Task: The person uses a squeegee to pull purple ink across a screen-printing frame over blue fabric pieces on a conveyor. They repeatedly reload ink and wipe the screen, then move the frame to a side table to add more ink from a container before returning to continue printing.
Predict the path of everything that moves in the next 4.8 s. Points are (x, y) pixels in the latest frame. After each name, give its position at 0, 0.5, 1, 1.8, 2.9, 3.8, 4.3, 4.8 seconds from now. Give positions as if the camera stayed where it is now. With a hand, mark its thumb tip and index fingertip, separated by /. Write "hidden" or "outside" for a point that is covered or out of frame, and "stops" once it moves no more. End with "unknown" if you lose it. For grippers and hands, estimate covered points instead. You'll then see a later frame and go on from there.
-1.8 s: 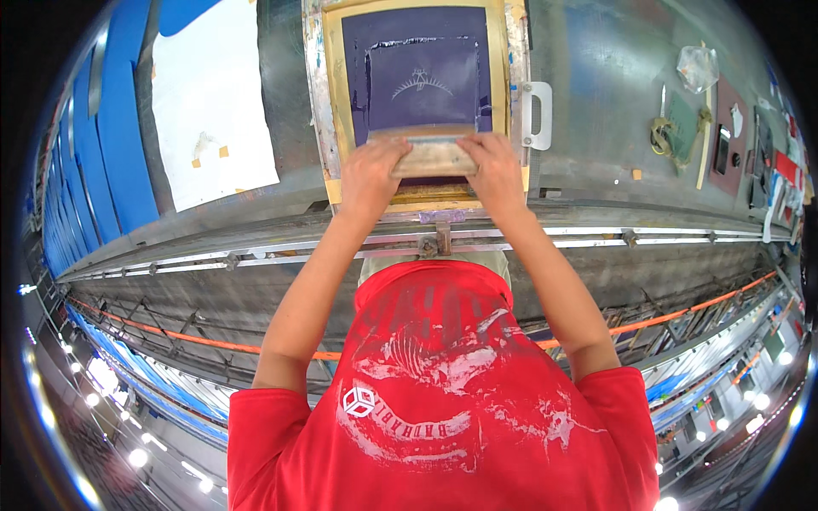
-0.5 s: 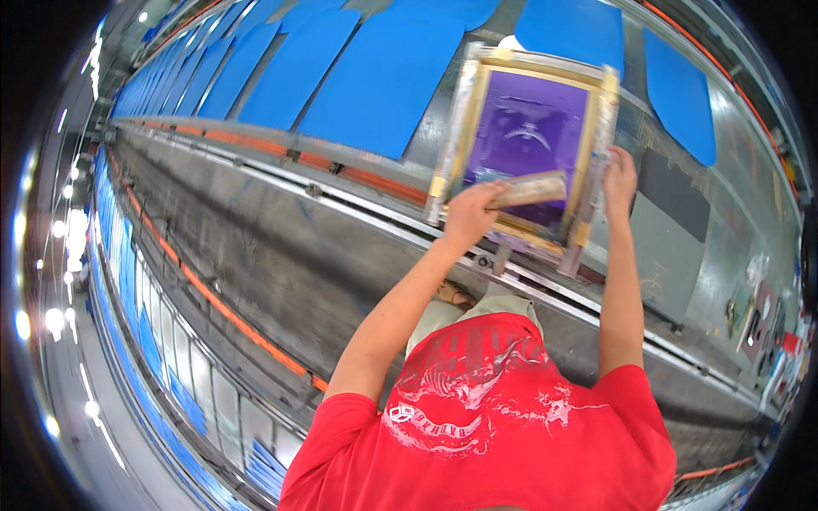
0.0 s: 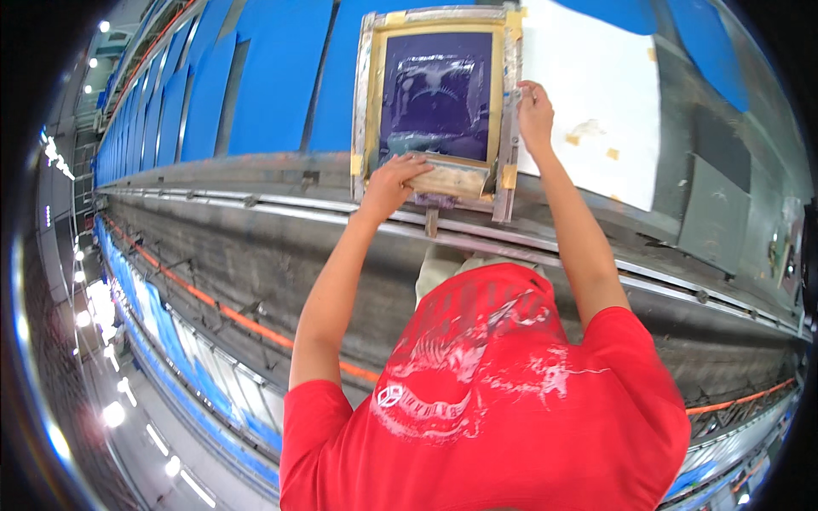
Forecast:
screen-printing frame with purple mesh: (436, 102) (400, 115) (402, 113) (401, 110) (401, 110) (301, 109) (288, 116) (282, 116)
wooden squeegee: (445, 178) (376, 160) (388, 161) (405, 101) (401, 150) (291, 149) (273, 181) (294, 89)
left hand: (406, 184)/(430, 163) (346, 180)/(358, 155) (364, 168)/(379, 154) (375, 109)/(387, 93) (376, 155)/(384, 141) (271, 165)/(277, 144) (257, 185)/(265, 171) (278, 99)/(285, 88)
right hand: (527, 87)/(519, 84) (489, 104)/(485, 101) (483, 106)/(494, 97) (435, 110)/(432, 92) (427, 160)/(437, 135) (354, 95)/(359, 91) (339, 101)/(346, 97) (307, 94)/(307, 81)

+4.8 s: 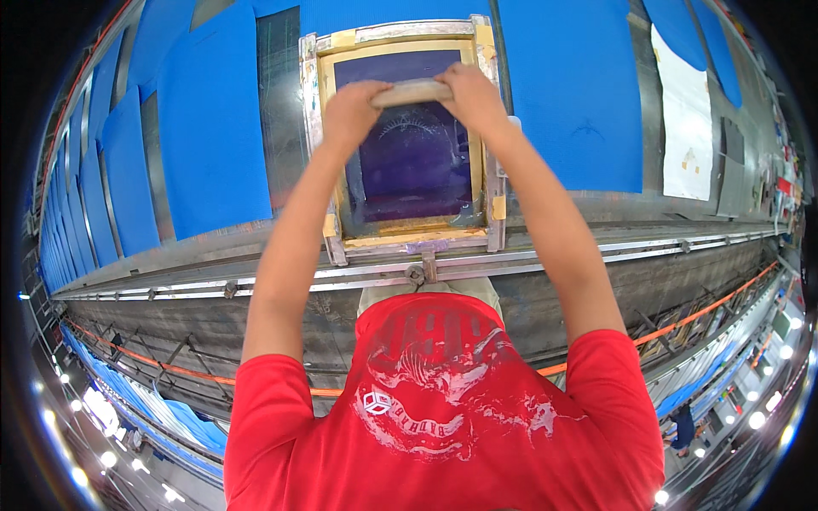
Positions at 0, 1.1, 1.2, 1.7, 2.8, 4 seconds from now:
screen-printing frame with purple mesh: (408, 134) (408, 134) (408, 134) (409, 133) (221, 177) (223, 176)
wooden squeegee: (413, 93) (414, 98) (418, 147) (421, 183) (234, 242) (231, 194)
left hand: (377, 108)/(389, 90) (378, 111)/(393, 92) (377, 153)/(397, 137) (391, 197)/(405, 173) (219, 250)/(224, 235) (214, 206)/(220, 189)
right hand: (443, 104)/(437, 83) (450, 109)/(444, 90) (455, 151)/(447, 130) (513, 108)/(517, 104) (275, 144)/(289, 134) (260, 199)/(244, 176)

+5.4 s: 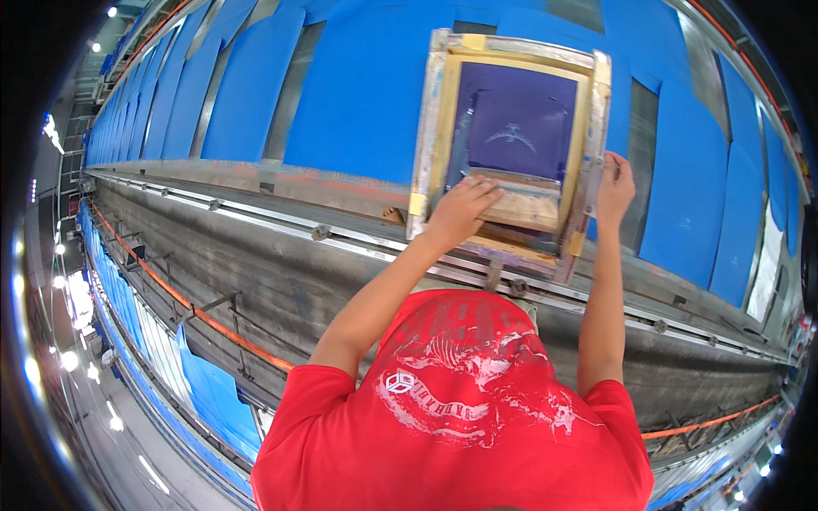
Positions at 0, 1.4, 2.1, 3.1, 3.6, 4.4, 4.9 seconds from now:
screen-printing frame with purple mesh: (510, 146) (357, 128) (357, 128) (373, 132) (277, 120) (250, 127) (250, 127)
wooden squeegee: (514, 203) (362, 123) (357, 147) (359, 161) (269, 156) (246, 137) (247, 149)
left hand: (479, 215)/(502, 189) (339, 126)/(354, 115) (332, 151)/(345, 140) (335, 170)/(348, 153) (254, 173)/(258, 153) (233, 143)/(240, 133) (235, 155)/(241, 145)
right hand: (609, 157)/(609, 155) (387, 136)/(386, 117) (385, 161)/(381, 141) (447, 125)/(461, 125) (324, 101)/(337, 100) (277, 109)/(292, 103) (263, 162)/(260, 143)

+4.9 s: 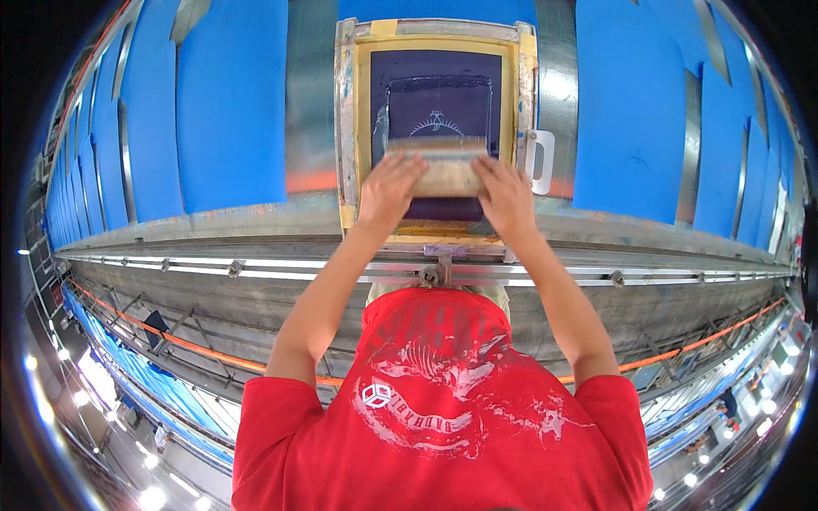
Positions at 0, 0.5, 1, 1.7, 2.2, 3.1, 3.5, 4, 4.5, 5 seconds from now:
screen-printing frame with purple mesh: (436, 130) (436, 130) (436, 130) (437, 128) (263, 144) (251, 152) (251, 152) (251, 152) (251, 152) (259, 145)
wooden squeegee: (441, 171) (444, 131) (450, 84) (439, 179) (264, 193) (240, 119) (245, 190) (245, 177) (247, 128) (250, 192)
left hand: (405, 181)/(426, 163) (408, 137)/(427, 119) (411, 89)/(427, 73) (405, 194)/(421, 169) (248, 214)/(249, 192) (219, 133)/(230, 119) (226, 196)/(232, 182) (227, 185)/(234, 174) (227, 138)/(235, 122) (237, 202)/(238, 186)
right hand: (485, 192)/(475, 163) (487, 147)/(480, 125) (490, 97)/(486, 79) (545, 117)/(547, 113) (333, 118)/(340, 113) (258, 121)/(263, 105) (278, 197)/(263, 176) (273, 186)/(263, 167) (271, 129)/(263, 115) (321, 126)/(332, 114)

